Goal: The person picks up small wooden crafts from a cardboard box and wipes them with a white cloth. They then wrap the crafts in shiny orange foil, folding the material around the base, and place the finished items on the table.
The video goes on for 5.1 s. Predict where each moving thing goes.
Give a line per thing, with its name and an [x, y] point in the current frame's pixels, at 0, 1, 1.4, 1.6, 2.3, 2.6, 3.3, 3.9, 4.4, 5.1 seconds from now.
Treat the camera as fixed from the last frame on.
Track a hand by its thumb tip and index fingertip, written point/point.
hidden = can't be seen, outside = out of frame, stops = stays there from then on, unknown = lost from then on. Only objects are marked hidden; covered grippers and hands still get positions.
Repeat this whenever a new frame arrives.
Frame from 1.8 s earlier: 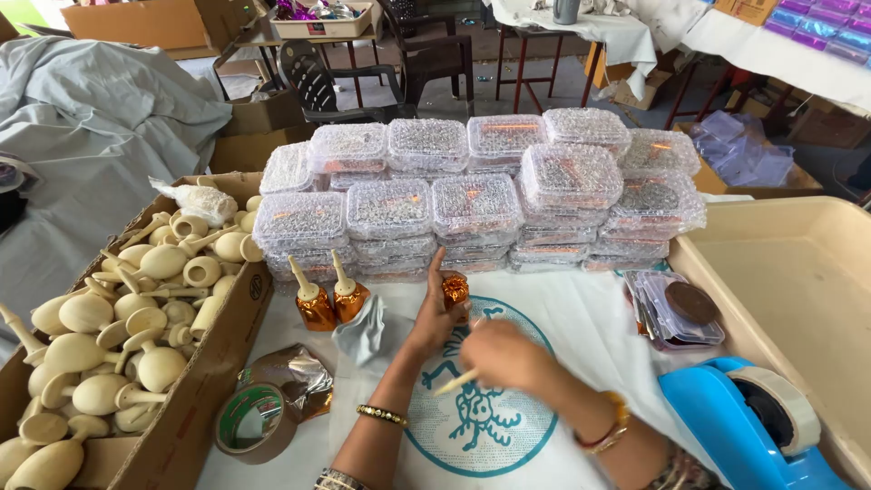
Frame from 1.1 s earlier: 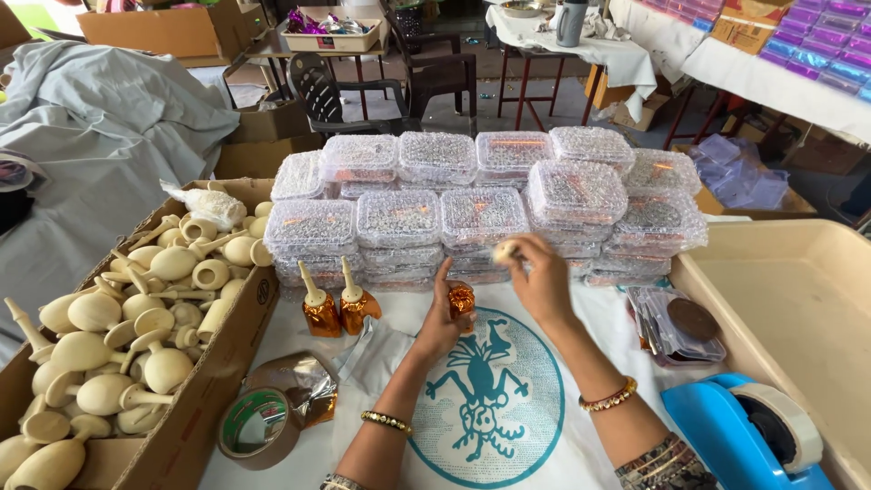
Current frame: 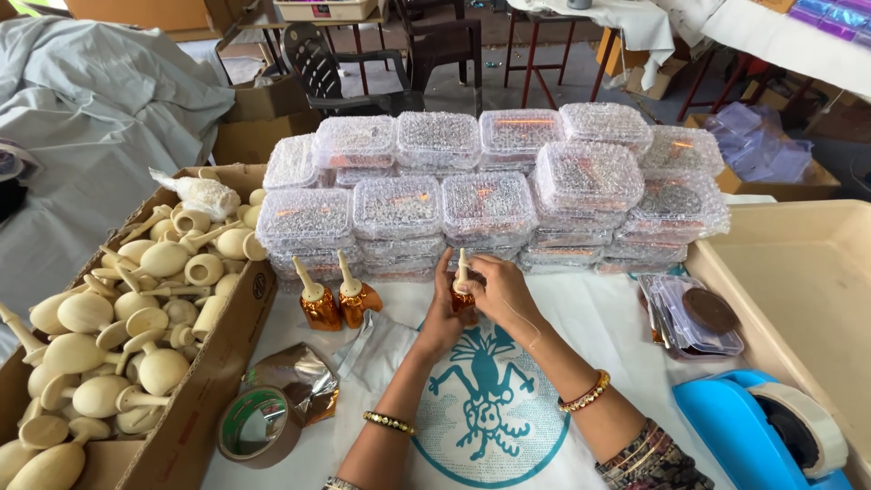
orange foil-wrapped wooden base: [461, 301] [477, 321] [488, 325] [492, 328] [463, 313] [460, 319] [418, 316] [386, 311] [396, 315] [396, 315]
pointed wooden lid: [463, 276] [480, 291] [488, 293] [491, 294] [461, 281] [461, 287] [422, 279] [382, 277] [390, 282] [390, 282]
white wiping cloth: [373, 348] [373, 348] [373, 348] [373, 348] [373, 348] [373, 348] [328, 393] [333, 390] [331, 397] [349, 386]
left hand: [468, 317]/[446, 250] [458, 259]/[466, 258] [513, 261]/[525, 257] [497, 487]/[545, 450] [443, 327]/[435, 279] [436, 331]/[419, 275] [397, 410]/[392, 391] [409, 408]/[401, 389] [410, 412]/[401, 391] [332, 397]/[345, 364]
right hand: [459, 284]/[462, 270] [464, 287]/[467, 274] [469, 286]/[474, 268] [463, 292]/[467, 280] [478, 317]/[460, 287] [468, 316]/[455, 257] [429, 303]/[424, 262] [400, 300]/[395, 261] [439, 307]/[432, 273] [440, 381]/[431, 358]

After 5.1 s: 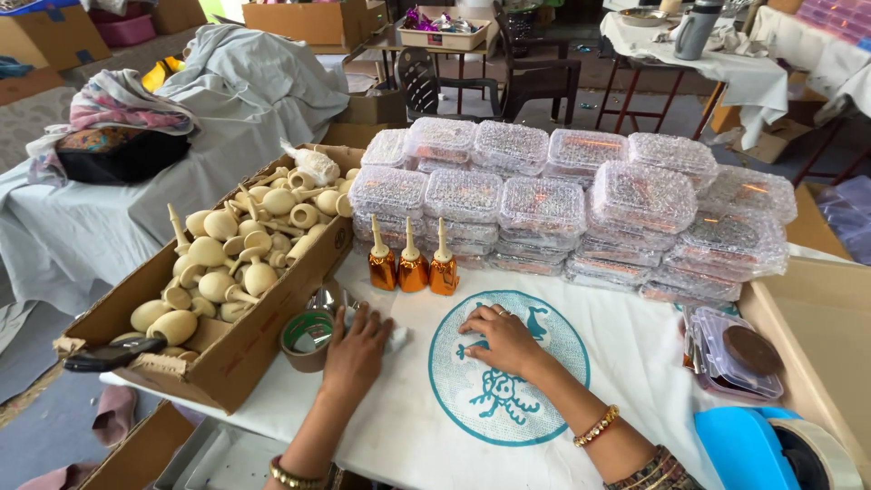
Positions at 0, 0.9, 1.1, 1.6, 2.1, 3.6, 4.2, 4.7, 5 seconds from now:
white wiping cloth: [389, 335] [355, 340] [355, 340] [355, 340] [355, 340] [484, 308] [478, 322] stops
hollow wooden goblet: hidden hidden hidden hidden [468, 319] [492, 311] [493, 320] [490, 319] [486, 315]
left hand: [373, 344]/[390, 321] [395, 396]/[415, 339] [289, 240]/[303, 216] [257, 224]/[263, 221] [448, 328]/[457, 312] [484, 281]/[480, 274] [486, 292]/[484, 305] [481, 287]/[480, 301] [473, 285]/[479, 296]
right hand: [466, 356]/[462, 335] [466, 351]/[466, 336] [467, 349]/[466, 334] [469, 349]/[469, 334] [452, 347]/[470, 288] [493, 313]/[498, 313] [488, 330]/[500, 327] [480, 326]/[491, 313] [475, 326]/[489, 323]

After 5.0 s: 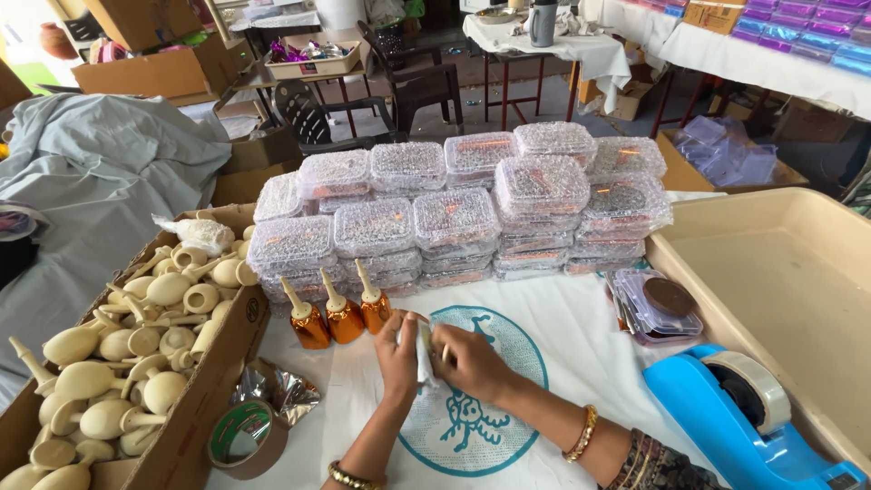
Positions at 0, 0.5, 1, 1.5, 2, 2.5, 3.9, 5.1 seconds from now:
left hand: [413, 318]/[422, 326] [418, 321]/[423, 327] [425, 325]/[425, 325] [429, 323]/[428, 329] [434, 325]/[431, 333] [430, 334]/[431, 337] [426, 330]/[426, 327] [418, 319]/[421, 335]
right hand: [428, 360]/[441, 352] [430, 366]/[443, 360] [433, 357]/[448, 356] [436, 363]/[451, 356] [439, 369]/[448, 364] [443, 371]/[443, 367] [436, 363]/[457, 354] [422, 356]/[430, 335]

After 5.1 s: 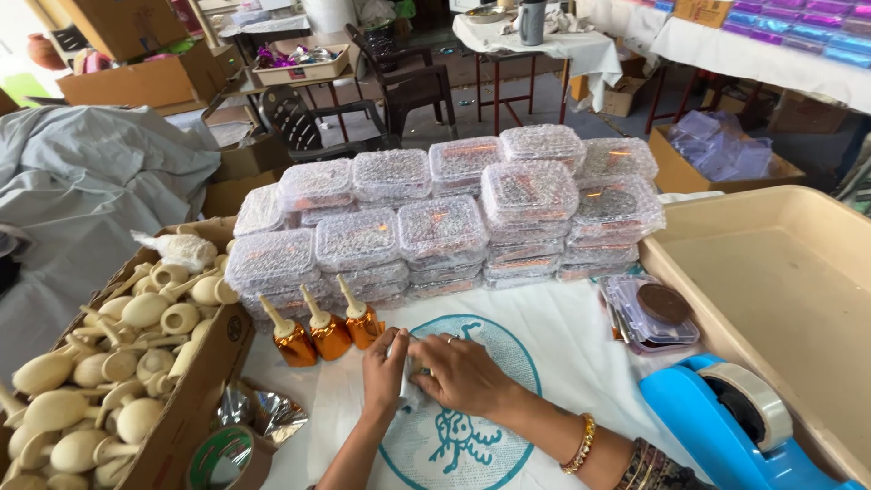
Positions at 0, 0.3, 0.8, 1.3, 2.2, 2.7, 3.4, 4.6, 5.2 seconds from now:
white wiping cloth: [406, 381] [420, 379] [414, 367] [426, 368] [433, 367] [427, 364] [420, 382] hidden [438, 335]
hollow wooden goblet: [439, 363] [441, 365] [417, 336] [435, 333] [447, 348] [446, 348] [435, 360] [418, 315] [419, 317]
left hand: [406, 331]/[410, 347] [418, 342]/[418, 341] [376, 331]/[400, 317] [399, 332]/[417, 321] [416, 338]/[413, 335] [415, 336]/[413, 336] [408, 334]/[418, 339] [457, 353]/[449, 338] [435, 339]/[436, 322]
right hand: [408, 374]/[416, 352] [434, 339]/[427, 345] [427, 355]/[424, 318] [432, 358]/[430, 316] [430, 351]/[427, 347] [429, 356]/[429, 342] [431, 382]/[418, 367] [442, 308]/[408, 290] [441, 328]/[432, 303]

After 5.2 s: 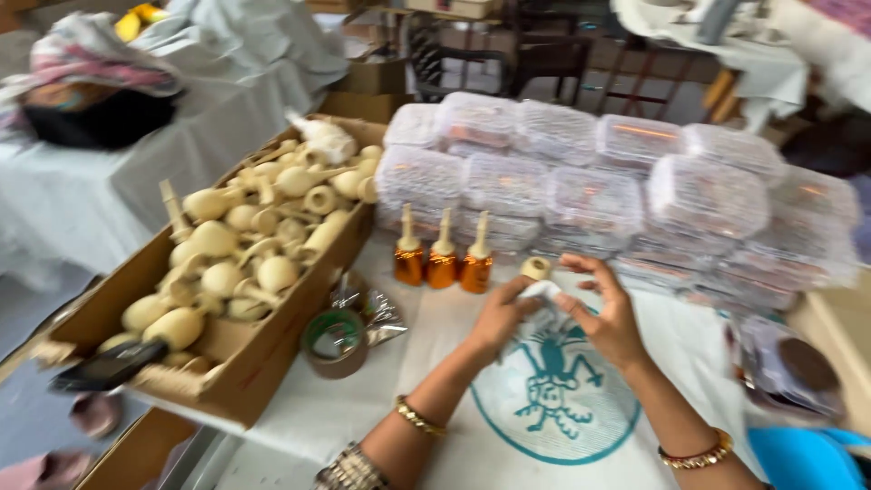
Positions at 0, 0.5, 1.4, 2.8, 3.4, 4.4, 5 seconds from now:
white wiping cloth: [540, 302] [558, 323] [553, 326] [543, 330] [540, 325] [536, 328] [529, 333]
left hand: [537, 304]/[541, 290] [539, 344]/[545, 316] [530, 343]/[538, 315] [527, 362]/[534, 295] [532, 328]/[528, 299] [305, 177]/[308, 185] [269, 190]/[263, 193]
right hand: [564, 294]/[565, 266] [576, 299]/[576, 287] [578, 340]/[572, 332] [551, 349]/[562, 311] [559, 323]/[564, 301] [554, 342]/[538, 315] [539, 344]/[533, 320]

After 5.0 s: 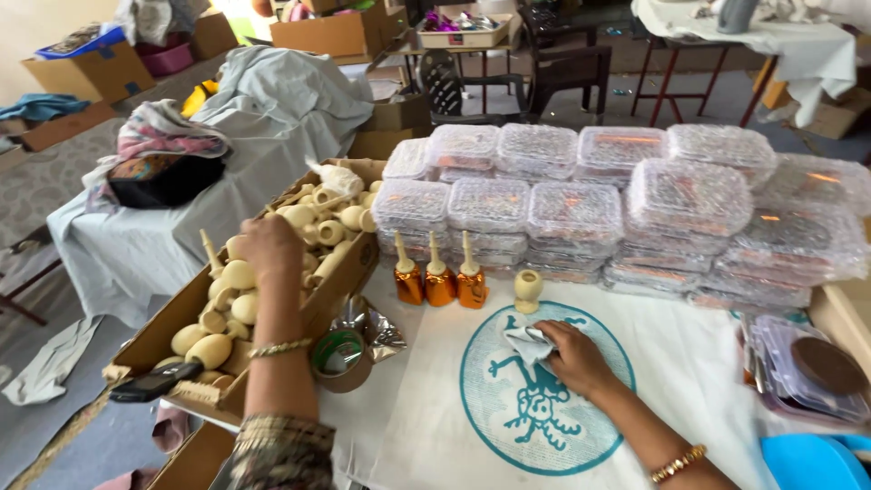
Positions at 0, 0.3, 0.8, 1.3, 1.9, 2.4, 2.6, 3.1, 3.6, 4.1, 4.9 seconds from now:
white wiping cloth: [531, 343] [562, 310] [599, 310] [585, 319] [564, 304] [561, 329] [556, 334] [547, 325] [551, 324] stops
pointed wooden lid: hidden hidden [581, 328] [576, 339] [551, 313] [546, 321] [544, 319] [533, 316] [531, 312] stops
left hand: [280, 230]/[276, 232] [397, 293]/[416, 263] [567, 336]/[564, 341] [562, 337]/[570, 359] [560, 334]/[556, 326] [541, 325]/[557, 307] [533, 328]/[552, 313] [534, 316]/[528, 304] [535, 316]/[529, 300] [536, 315]/[530, 301] [536, 315]/[536, 303]
right hand: [542, 353]/[534, 330] [564, 323]/[565, 300] [604, 295]/[591, 303] [598, 300]/[582, 310] [556, 315]/[554, 301] [561, 314]/[547, 316] [550, 327]/[537, 316] [536, 339]/[543, 303] [543, 334]/[548, 311] stops

